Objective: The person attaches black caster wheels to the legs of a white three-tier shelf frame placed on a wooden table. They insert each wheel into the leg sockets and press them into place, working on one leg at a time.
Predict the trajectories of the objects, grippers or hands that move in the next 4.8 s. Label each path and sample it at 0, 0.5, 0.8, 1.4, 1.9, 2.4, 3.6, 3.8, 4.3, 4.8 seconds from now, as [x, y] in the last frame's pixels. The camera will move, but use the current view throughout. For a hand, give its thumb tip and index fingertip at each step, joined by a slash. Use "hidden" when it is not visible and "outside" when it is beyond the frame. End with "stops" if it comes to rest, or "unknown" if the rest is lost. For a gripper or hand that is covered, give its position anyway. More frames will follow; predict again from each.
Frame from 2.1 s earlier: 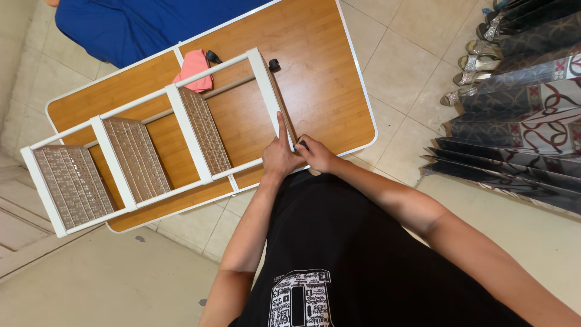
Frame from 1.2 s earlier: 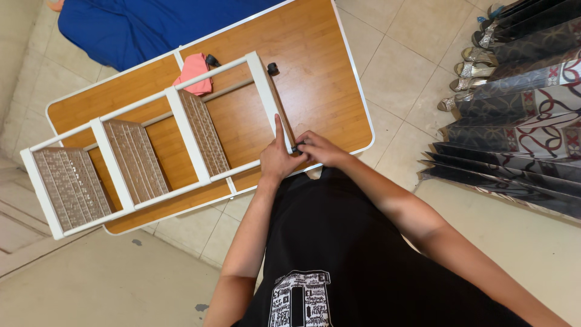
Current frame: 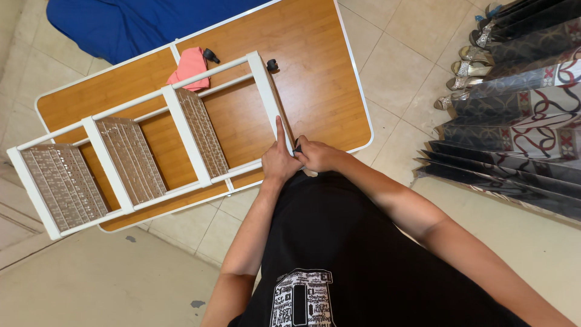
white three-tier shelf frame: [157, 148] [161, 148] [162, 148] [162, 146] [158, 146] [160, 149] [160, 148] [160, 147] [175, 143] [175, 144]
black caster wheel: [298, 147] [298, 152] [300, 153] [301, 153] [304, 150] [303, 149] [303, 146] [302, 150] [309, 152] [312, 150]
left hand: [300, 155]/[273, 117] [303, 159]/[277, 117] [306, 159]/[278, 117] [298, 161]/[279, 116] [294, 158]/[276, 116] [292, 156]/[277, 115] [307, 160]/[278, 118] [308, 159]/[279, 120] [316, 154]/[278, 128] [324, 160]/[281, 130]
right hand: [296, 155]/[302, 148] [298, 160]/[304, 153] [295, 152]/[304, 153] [300, 152]/[300, 151] [305, 151]/[300, 147] [304, 152]/[301, 142] [301, 153]/[303, 147] [306, 158]/[305, 148] [311, 150]/[311, 151] [311, 149]/[314, 157]

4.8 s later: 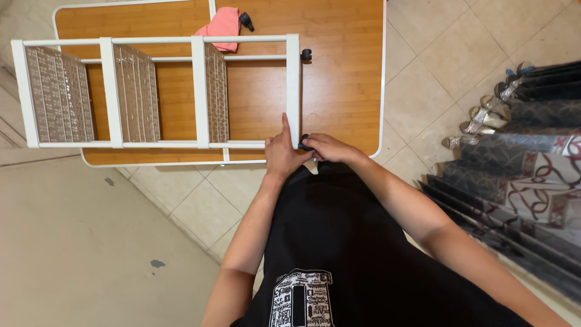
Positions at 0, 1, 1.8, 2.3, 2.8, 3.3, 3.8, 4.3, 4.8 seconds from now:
white three-tier shelf frame: [168, 95] [163, 96] [165, 93] [168, 92] [165, 91] [159, 89] [154, 88] [157, 87] [161, 87]
left hand: [315, 155]/[281, 113] [309, 153]/[279, 111] [310, 156]/[280, 112] [307, 157]/[283, 109] [295, 152]/[296, 111] [293, 149]/[298, 106] [289, 151]/[296, 109] [293, 148]/[282, 101] [293, 142]/[282, 95]
right hand: [305, 141]/[306, 150] [299, 142]/[303, 147] [299, 136]/[302, 152] [305, 142]/[305, 152] [300, 153]/[305, 142] [296, 151]/[302, 139] [295, 148]/[300, 141] [307, 143]/[303, 138] [301, 149]/[303, 136]

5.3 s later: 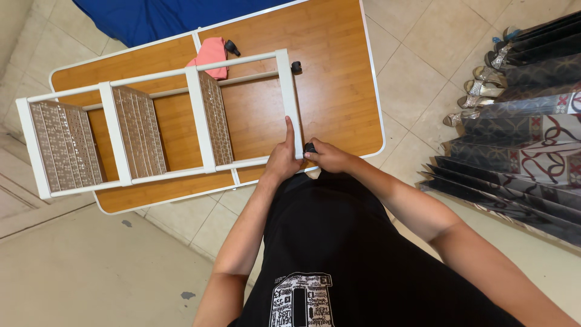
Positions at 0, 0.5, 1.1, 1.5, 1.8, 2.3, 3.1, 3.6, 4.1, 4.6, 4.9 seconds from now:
left hand: [300, 157]/[282, 116] [302, 156]/[281, 112] [302, 156]/[280, 111] [300, 156]/[280, 111] [300, 155]/[280, 111] [300, 157]/[280, 111] [299, 157]/[281, 113] [299, 158]/[282, 112] [313, 158]/[283, 114] [319, 154]/[283, 120] [325, 155]/[284, 130]
right hand: [306, 154]/[309, 152] [308, 146]/[307, 148] [308, 156]/[303, 143] [307, 157]/[302, 140] [308, 155]/[304, 139] [311, 154]/[308, 140] [311, 154]/[306, 141] [310, 148]/[310, 147] [310, 154]/[306, 143] [314, 149]/[312, 143] [317, 148]/[313, 146]

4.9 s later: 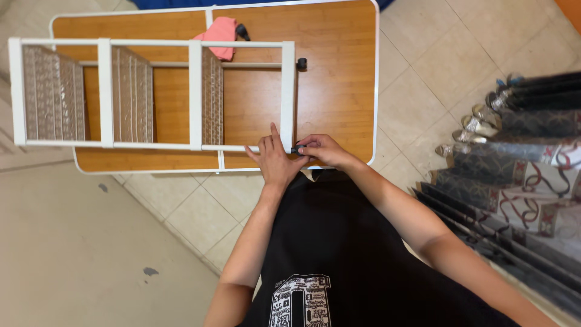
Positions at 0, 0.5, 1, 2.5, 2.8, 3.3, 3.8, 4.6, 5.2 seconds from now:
white three-tier shelf frame: [162, 98] [166, 107] [166, 107] [162, 103] [162, 94] [159, 97] [159, 96] [157, 96] [165, 81]
left hand: [307, 157]/[271, 124] [310, 156]/[290, 138] [313, 154]/[289, 136] [300, 146]/[282, 130] [300, 146]/[281, 128] [304, 153]/[276, 135] [298, 151]/[281, 145] [295, 150]/[280, 141] [290, 148]/[282, 143]
right hand: [301, 149]/[298, 145] [305, 150]/[300, 144] [305, 147]/[302, 145] [297, 145]/[293, 149] [296, 148]/[295, 150] [297, 146]/[295, 152] [291, 144]/[292, 155] [294, 144]/[288, 151] [289, 146]/[293, 152]

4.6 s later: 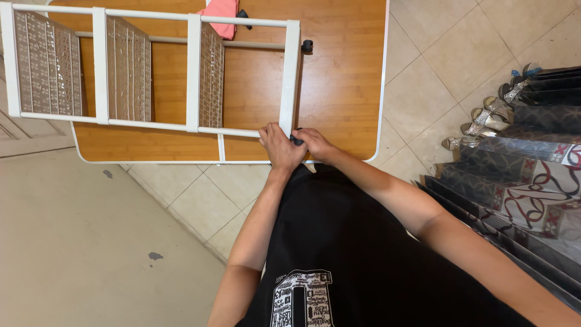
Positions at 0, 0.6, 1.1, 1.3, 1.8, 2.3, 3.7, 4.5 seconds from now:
white three-tier shelf frame: [161, 75] [169, 60] [164, 56] [162, 53] [165, 55] [166, 54] [171, 61] [182, 70]
black caster wheel: [297, 140] [302, 136] [302, 131] [302, 128] [310, 127] [309, 126] [309, 127] [335, 131]
left hand: [299, 137]/[284, 128] [295, 135]/[286, 130] [302, 140]/[287, 122] [291, 132]/[284, 121] [299, 131]/[292, 125] [299, 128]/[292, 122] [303, 124]/[297, 119] [263, 78]/[261, 65]
right hand: [298, 132]/[292, 139] [293, 133]/[297, 140] [301, 124]/[301, 130] [301, 139]/[303, 124] [315, 118]/[312, 128] [313, 127]/[312, 120] [316, 129]/[313, 120] [339, 76]/[341, 67]

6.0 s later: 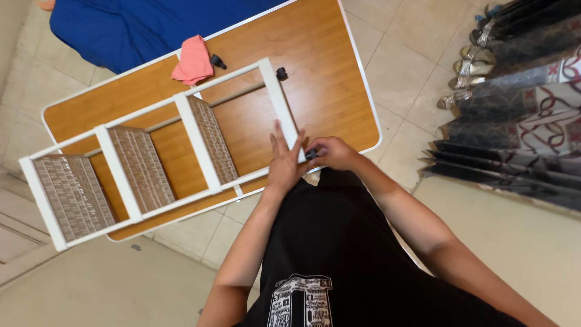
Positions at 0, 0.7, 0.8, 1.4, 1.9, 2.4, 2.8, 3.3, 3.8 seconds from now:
white three-tier shelf frame: [170, 157] [173, 158] [173, 157] [175, 156] [183, 154] stops
black caster wheel: [311, 154] [309, 154] [309, 154] [317, 149] [325, 133] stops
black caster wheel: [217, 61] [217, 61] [217, 61] [217, 61] [217, 61] [225, 55] [225, 52] [203, 24] [265, 37]
left hand: [313, 165]/[304, 129] [305, 162]/[299, 140] [305, 162]/[299, 141] [313, 161]/[308, 124] [242, 108]/[240, 99] [227, 58]/[228, 56] [235, 61]/[243, 62] [208, 44]/[210, 33] [249, 57]/[253, 46]
right hand: [311, 163]/[307, 153] [306, 162]/[306, 152] [308, 161]/[306, 152] [316, 158]/[311, 144] [290, 94]/[282, 86] [236, 57]/[232, 56] [224, 42]/[228, 54] [218, 40]/[223, 43] [276, 47]/[278, 35]

